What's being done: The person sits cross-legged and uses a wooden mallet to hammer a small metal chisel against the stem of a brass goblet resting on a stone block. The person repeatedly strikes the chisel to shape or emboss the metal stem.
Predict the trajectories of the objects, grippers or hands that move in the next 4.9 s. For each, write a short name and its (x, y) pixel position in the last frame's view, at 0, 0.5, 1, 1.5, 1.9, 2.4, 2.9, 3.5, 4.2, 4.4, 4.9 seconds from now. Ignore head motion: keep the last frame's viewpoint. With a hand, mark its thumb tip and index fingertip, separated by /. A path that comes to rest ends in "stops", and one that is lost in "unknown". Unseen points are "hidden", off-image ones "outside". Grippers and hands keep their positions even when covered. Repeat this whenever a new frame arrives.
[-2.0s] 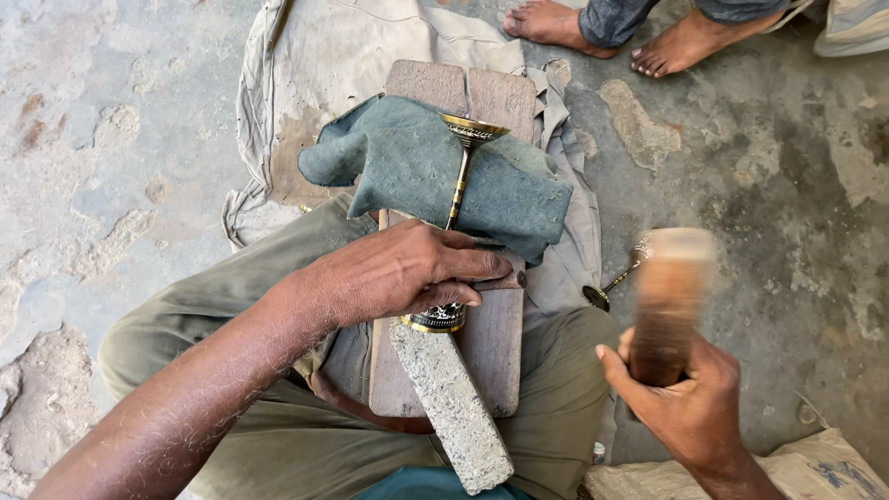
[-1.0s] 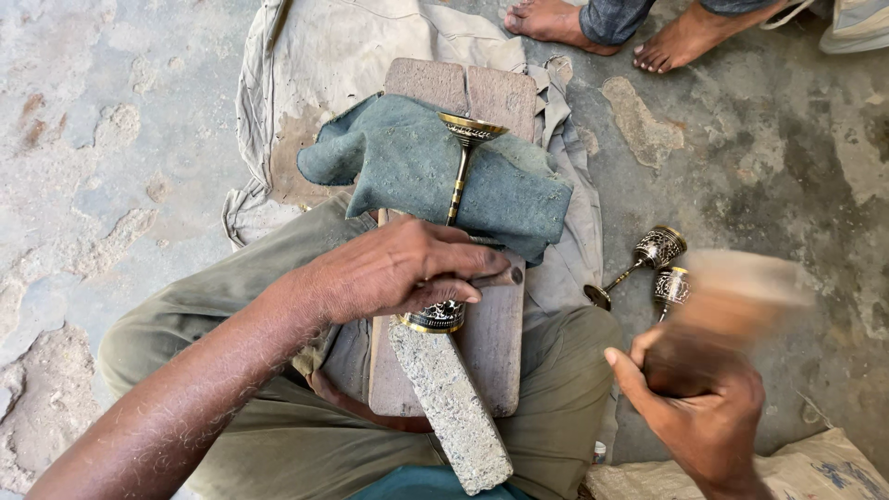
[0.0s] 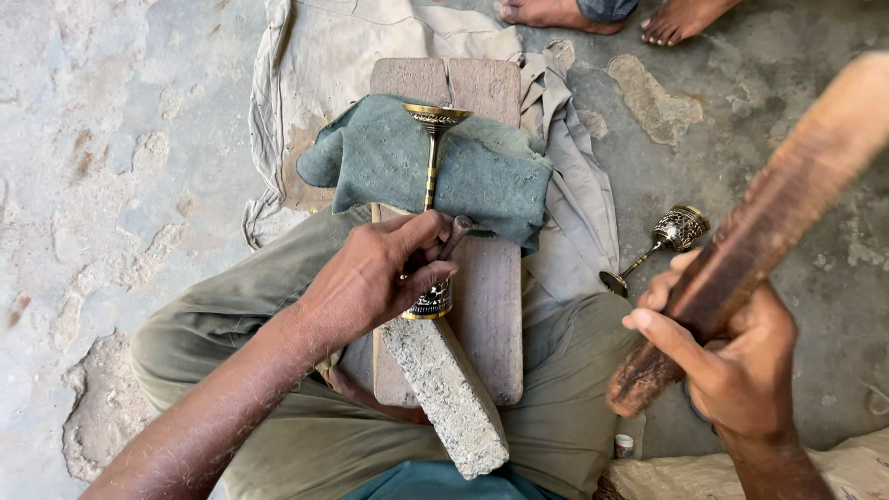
wooden mallet: (757, 236) (658, 259) (787, 263) (721, 301) (642, 348) (752, 403) (721, 346) (665, 341) (605, 333) (699, 320) (741, 321)
small metal chisel: (453, 240) (403, 219) (409, 239) (455, 267) (467, 292) (464, 272) (473, 277) (468, 289) (458, 283) stops
left hand: (448, 274)/(442, 241) (423, 257)/(401, 243) (424, 277)/(418, 234) (440, 295)/(468, 250) (446, 304)/(482, 279) (449, 301)/(483, 262) (453, 301)/(490, 266) (447, 309)/(490, 276) (442, 308)/(479, 272) (437, 310)/(477, 274) (433, 312)/(470, 274)
right hand: (648, 322)/(669, 293) (617, 351)/(646, 310) (665, 368)/(717, 278) (613, 382)/(638, 342) (612, 381)/(638, 358) (599, 391)/(625, 388) (594, 393)/(630, 355) (607, 383)/(640, 365) (613, 385)/(639, 352) (617, 375)/(644, 360) (614, 366)/(645, 340)

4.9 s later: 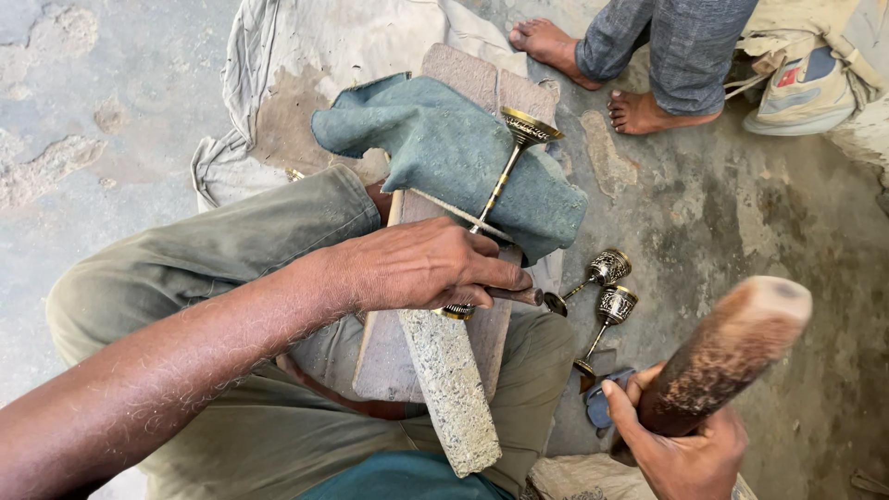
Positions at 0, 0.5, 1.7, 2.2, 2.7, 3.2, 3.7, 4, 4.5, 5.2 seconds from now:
wooden mallet: (720, 361) (670, 353) (769, 174) (859, 264) (789, 255) (714, 269) (697, 268) (754, 250) (770, 245) (663, 275)
small metal chisel: (511, 294) (511, 296) (458, 245) (457, 229) (484, 234) (496, 252) (476, 241) (483, 255) (472, 251) (470, 254)
left hand: (490, 320)/(526, 289) (492, 320)/(526, 287) (461, 278)/(452, 248) (471, 266)/(455, 239) (479, 270)/(481, 232) (485, 283)/(500, 241) (475, 279)/(469, 250) (474, 286)/(480, 251) (471, 282)/(457, 256) (471, 284)/(469, 252)
right hand: (609, 385)/(637, 365) (601, 392)/(627, 366) (664, 263)/(714, 184) (695, 327)/(729, 267) (654, 342)/(690, 301) (637, 337)/(664, 287) (655, 334)/(688, 277) (660, 322)/(701, 255) (663, 323)/(689, 280) (649, 330)/(675, 267)

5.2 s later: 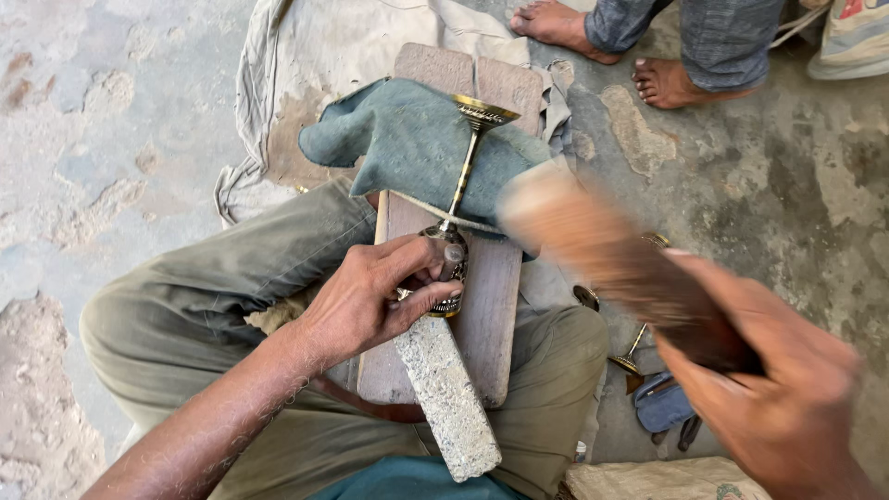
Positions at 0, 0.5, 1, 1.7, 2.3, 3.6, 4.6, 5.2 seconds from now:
wooden mallet: (632, 271) (590, 297) (618, 300) (631, 303) (691, 316) (497, 455) (615, 367) (621, 303)
small metal chisel: (450, 262) (435, 272) (439, 270) (448, 282) (453, 282) (249, 317) (467, 260) (479, 275)
left hand: (454, 293)/(449, 260) (447, 300)/(447, 264) (448, 299)/(422, 280) (448, 308)/(445, 279) (448, 307)/(447, 280) (255, 335)/(243, 315) (455, 296)/(471, 253) (460, 301)/(488, 260)
right hand: (659, 334)/(678, 259) (651, 349)/(645, 242) (664, 355)/(696, 276) (641, 353)/(677, 275) (643, 350)/(694, 297) (452, 275)/(436, 237) (598, 417)/(645, 349) (611, 384)/(644, 341)

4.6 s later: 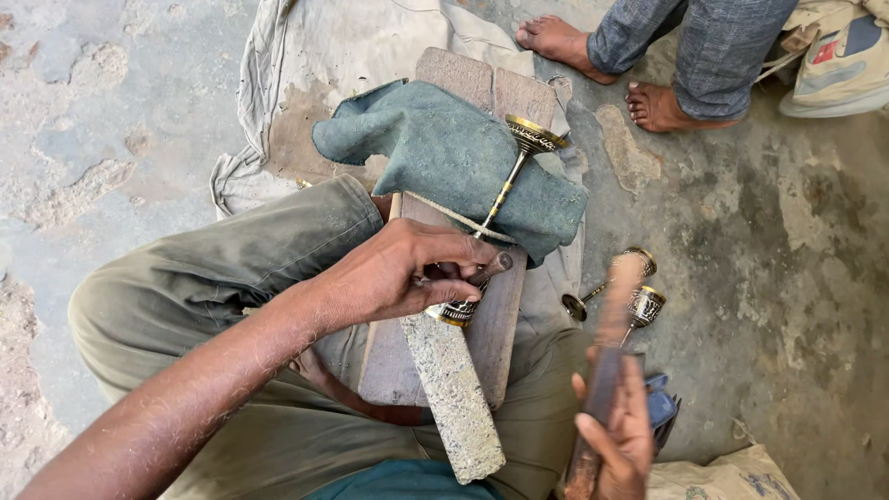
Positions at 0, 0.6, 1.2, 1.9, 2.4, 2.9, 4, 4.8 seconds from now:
wooden mallet: (604, 375) (624, 316) (654, 312) (713, 286) (630, 287) (602, 287) (684, 284) (601, 284)
small metal chisel: (489, 269) (500, 284) (499, 284) (493, 277) (486, 275) (483, 270) (480, 250) (479, 266)
left hand: (476, 304)/(493, 263) (480, 309)/(508, 271) (480, 310)/(506, 270) (479, 303)/(504, 262) (478, 300)/(502, 257) (473, 297)/(495, 253) (475, 289)/(457, 261) (477, 293)/(487, 251)
right hand: (584, 422)/(626, 358) (607, 391)/(638, 352) (631, 379)/(657, 346) (657, 348)/(687, 318) (631, 350)/(661, 333) (631, 356)/(650, 326) (589, 337)/(608, 319) (651, 330)/(653, 275)

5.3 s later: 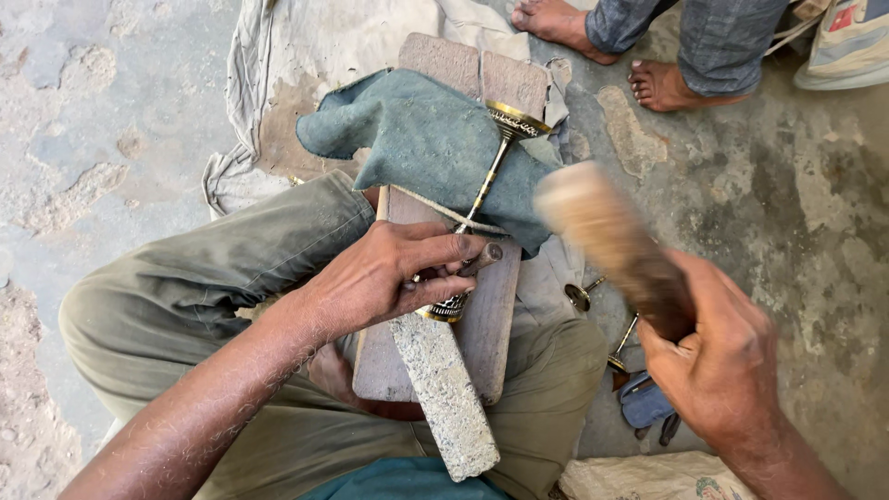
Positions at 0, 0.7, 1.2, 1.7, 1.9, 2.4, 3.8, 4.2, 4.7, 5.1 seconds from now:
wooden mallet: (621, 253) (597, 288) (692, 274) (714, 292) (703, 296) (641, 386) (605, 408) (614, 307) (560, 314) (553, 302)
small metal chisel: (479, 260) (471, 270) (476, 275) (495, 286) (502, 287) (476, 264) (218, 265) (468, 274) stops
left hand: (469, 294)/(483, 249) (466, 297)/(482, 254) (465, 301)/(478, 264) (479, 309)/(511, 275) (475, 314)/(518, 280) (467, 299)/(484, 252) (194, 304)/(210, 267) (465, 306)/(466, 277) (463, 299)/(473, 264) (461, 293)/(472, 258)
right hand: (650, 320)/(664, 261) (651, 321)/(654, 269) (645, 325)/(668, 299) (617, 341)/(633, 298) (614, 346)/(626, 307) (523, 345)/(558, 323) (494, 361)/(510, 354) (540, 371)/(557, 351) (558, 368)/(585, 334) (559, 363)/(587, 334)

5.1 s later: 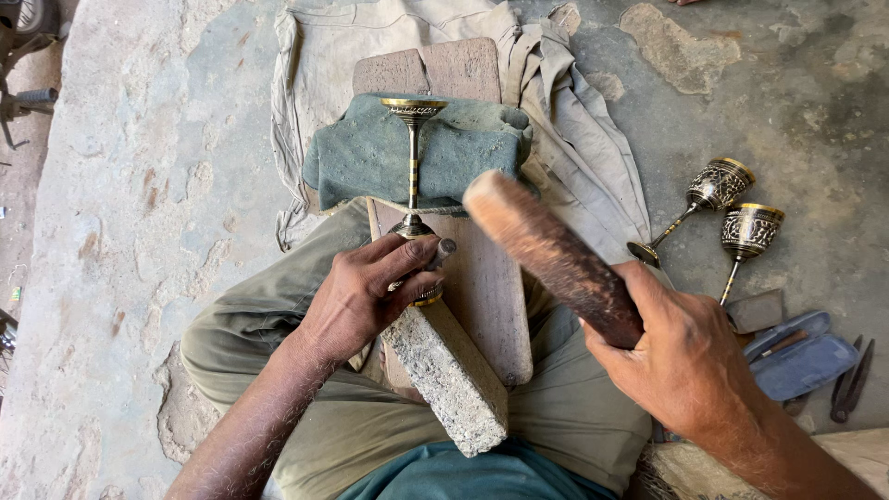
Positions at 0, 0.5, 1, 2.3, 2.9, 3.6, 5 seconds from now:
wooden mallet: (556, 261) (542, 289) (562, 266) (586, 267) (635, 345) (534, 297) (554, 296)
small metal chisel: (438, 256) (435, 263) (441, 260) (446, 267) (421, 263) (423, 274) (436, 276)
left hand: (436, 281)/(437, 245) (436, 283)/(442, 244) (435, 286)/(445, 245) (433, 293)/(448, 254) (426, 292)/(426, 247) (425, 299)/(433, 256) (427, 303)/(442, 260)
right hand: (584, 329)/(609, 287) (580, 337)/(607, 301) (579, 330)/(609, 300) (581, 333)/(607, 296) (514, 336)/(535, 304) (569, 344)/(595, 303) (579, 359)/(606, 327)

